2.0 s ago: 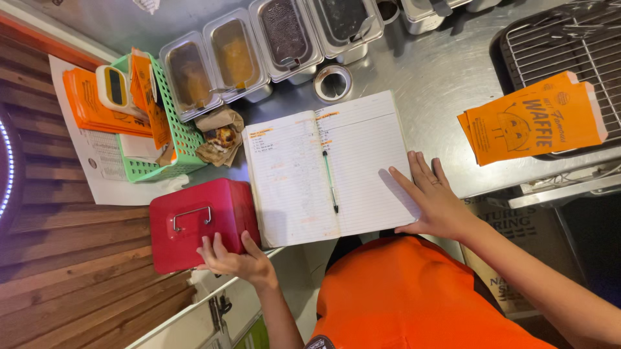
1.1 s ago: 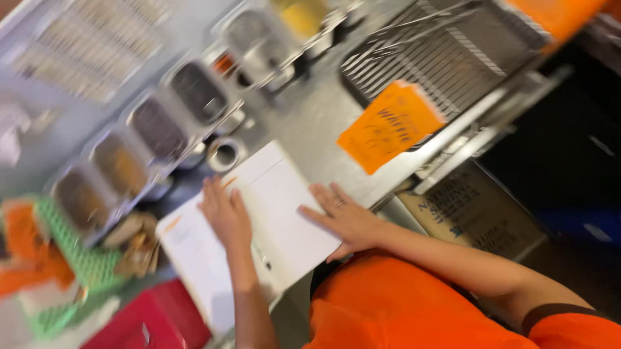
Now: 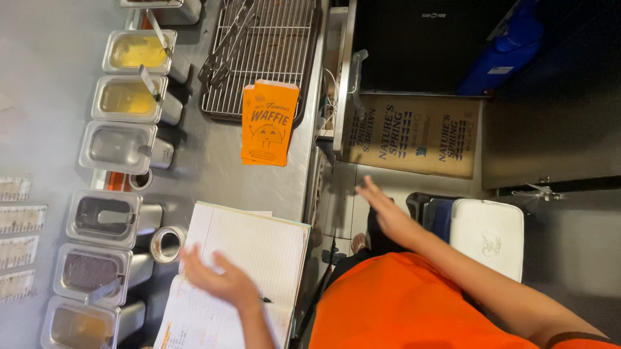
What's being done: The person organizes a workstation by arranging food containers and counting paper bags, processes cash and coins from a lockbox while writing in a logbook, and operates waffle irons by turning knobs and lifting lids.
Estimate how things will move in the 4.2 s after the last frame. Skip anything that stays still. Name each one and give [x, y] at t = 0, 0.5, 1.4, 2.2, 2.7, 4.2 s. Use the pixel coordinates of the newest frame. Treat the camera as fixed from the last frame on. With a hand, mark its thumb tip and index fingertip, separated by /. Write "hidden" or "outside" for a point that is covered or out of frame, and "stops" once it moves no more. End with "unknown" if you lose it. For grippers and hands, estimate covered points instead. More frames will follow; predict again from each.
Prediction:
stainless steel drawer: [339, 80] [339, 80] [362, 48] [349, 52] [351, 48] [367, 34]
white charging cable: [330, 92] [330, 92] [341, 96] [340, 79] [349, 84] hidden
left hand: [213, 253]/[195, 247] [376, 113]/[350, 103] [348, 112]/[346, 108] [341, 130]/[338, 121] [343, 122]/[340, 118] [389, 69]/[362, 53]
right hand: [384, 214]/[357, 190] [408, 127]/[390, 104] [354, 81]/[340, 74] [359, 78]/[351, 77] [355, 66]/[350, 65] [345, 65]/[347, 62]

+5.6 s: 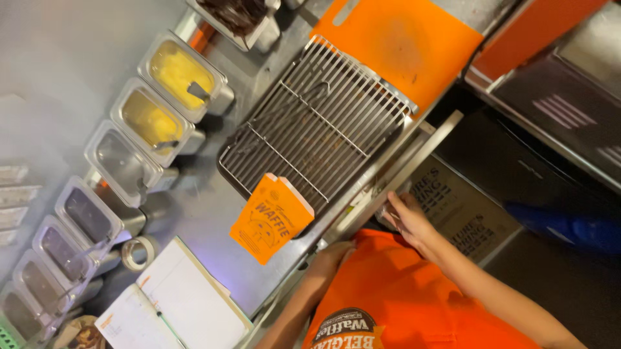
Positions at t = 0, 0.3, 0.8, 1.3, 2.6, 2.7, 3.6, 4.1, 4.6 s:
stainless steel drawer: [396, 174] [396, 170] [397, 169] [401, 161] [362, 201] [362, 201] hidden hidden hidden
chocolate-coated metal spatula: hidden hidden hidden hidden hidden hidden [272, 40] [272, 40] outside
left hand: [352, 253]/[356, 242] [358, 234]/[338, 214] [340, 230]/[338, 229] [350, 238]/[351, 226] [392, 267]/[387, 260] [389, 270]/[384, 267] [325, 195]/[325, 182] outside outside
right hand: [393, 193]/[393, 201] [390, 190]/[385, 197] [387, 185]/[384, 195] [379, 183]/[378, 185] [439, 228]/[428, 227] [442, 223]/[433, 222] [437, 137]/[464, 108] [447, 159]/[449, 145] [289, 72]/[286, 54]

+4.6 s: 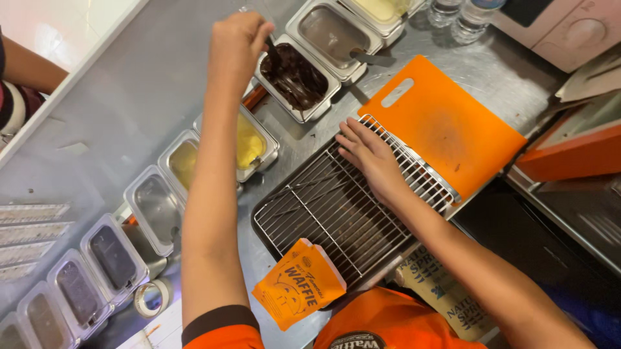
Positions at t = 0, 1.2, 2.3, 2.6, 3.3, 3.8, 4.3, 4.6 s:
steel pan of chocolate spread: [296, 79] [298, 63] [307, 63] [307, 64] [302, 67] [308, 72] stops
chocolate-coated metal spatula: [273, 53] [273, 52] [289, 69] [297, 68] [285, 52] [310, 68] [306, 71] [297, 66]
left hand: [271, 21]/[262, 26] [256, 33]/[256, 34] [268, 70]/[269, 69] [283, 79]/[281, 77] [273, 25]/[273, 27] [311, 43]/[309, 45] [307, 58]/[299, 55] [286, 44]/[285, 47]
right hand: [353, 140]/[349, 122] [338, 91]/[332, 77] [337, 97]/[335, 64] [338, 94]/[340, 63] [338, 73]/[338, 80] stops

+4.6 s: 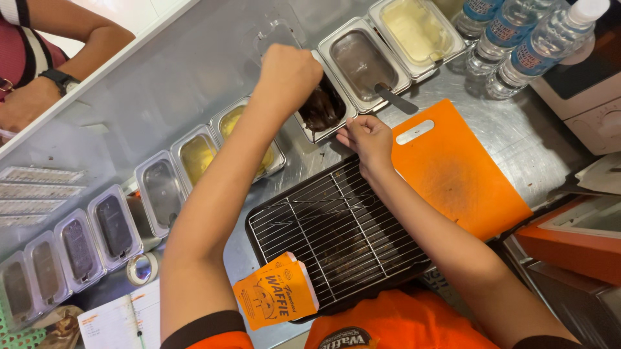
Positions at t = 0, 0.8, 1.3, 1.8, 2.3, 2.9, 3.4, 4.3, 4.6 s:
steel pan of chocolate spread: [320, 101] [321, 100] [310, 84] [323, 111] [313, 83] [318, 93] [312, 91] stops
chocolate-coated metal spatula: [307, 102] [311, 110] hidden hidden hidden [326, 127] stops
left hand: [299, 79]/[298, 82] [305, 98]/[304, 99] [336, 125]/[333, 125] [325, 109]/[324, 106] [338, 122]/[336, 122] [331, 162]/[328, 155] [317, 212]/[321, 208] [354, 208]/[362, 197] [370, 199]/[377, 188]
right hand: [349, 118]/[348, 123] [349, 117]/[348, 123] [347, 115]/[348, 121] [350, 120]/[349, 124] [349, 119]/[350, 123] [351, 117]/[351, 121] [377, 98]/[379, 100] [426, 74]/[432, 64] [420, 76]/[430, 59]

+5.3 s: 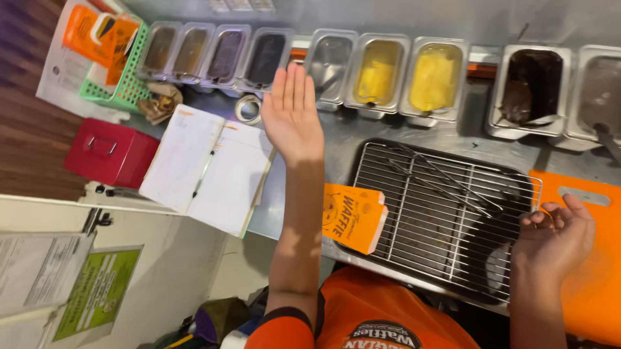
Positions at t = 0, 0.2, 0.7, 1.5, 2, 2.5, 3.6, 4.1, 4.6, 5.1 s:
red metal cash box: [111, 153] [111, 153] [111, 153] [111, 153] [111, 153] [111, 153] [111, 153] [72, 168] [49, 159] [31, 153]
purple 100-peso banknote: hidden [284, 14] [277, 70] [234, 129] [137, 165] [61, 165] [99, 171] [128, 180] [128, 187] [108, 185]
left hand: [266, 94]/[284, 71] [246, 62]/[274, 37] [253, 54]/[266, 43] [229, 125]/[231, 126] [133, 148]/[135, 162] [77, 164]/[79, 158] [86, 206]/[95, 200] [101, 205]/[112, 188] [86, 145]/[88, 145] [104, 171]/[113, 160]
right hand: [568, 215]/[570, 199] [510, 207]/[512, 191] [336, 162]/[335, 149] [238, 130]/[241, 136] [151, 155]/[152, 150] [53, 157]/[69, 143] [118, 154]/[113, 153] [133, 162]/[131, 162] [131, 169]/[130, 167] [120, 170]/[121, 170]

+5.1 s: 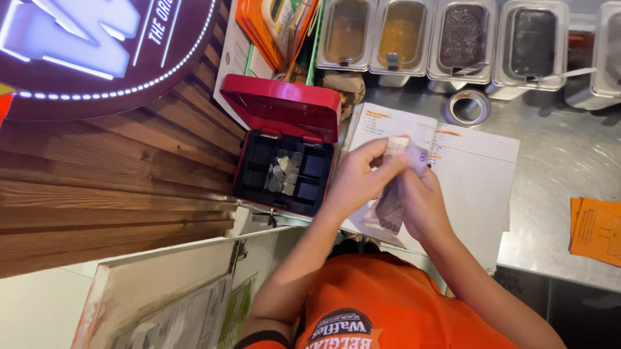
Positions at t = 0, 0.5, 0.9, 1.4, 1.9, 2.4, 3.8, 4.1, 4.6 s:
purple 100-peso banknote: [396, 186] [371, 180] [378, 178] [317, 209] [220, 216] [277, 212] hidden hidden hidden
black coin tray: [284, 173] [284, 173] [284, 173] [284, 173] [253, 160] [207, 156] [227, 150] stops
left hand: [404, 165]/[400, 144] [348, 168]/[355, 173] [335, 208]/[345, 208] [320, 203]/[311, 206] [204, 212]/[221, 205] [266, 200]/[268, 201] [273, 154]/[272, 146] [275, 151]/[266, 147] [279, 150]/[269, 132]
right hand: [401, 161]/[386, 158] [384, 166]/[375, 154] [427, 155]/[406, 135] [346, 166]/[328, 156] [302, 167]/[294, 167] [292, 149]/[274, 155] [301, 142]/[284, 146] stops

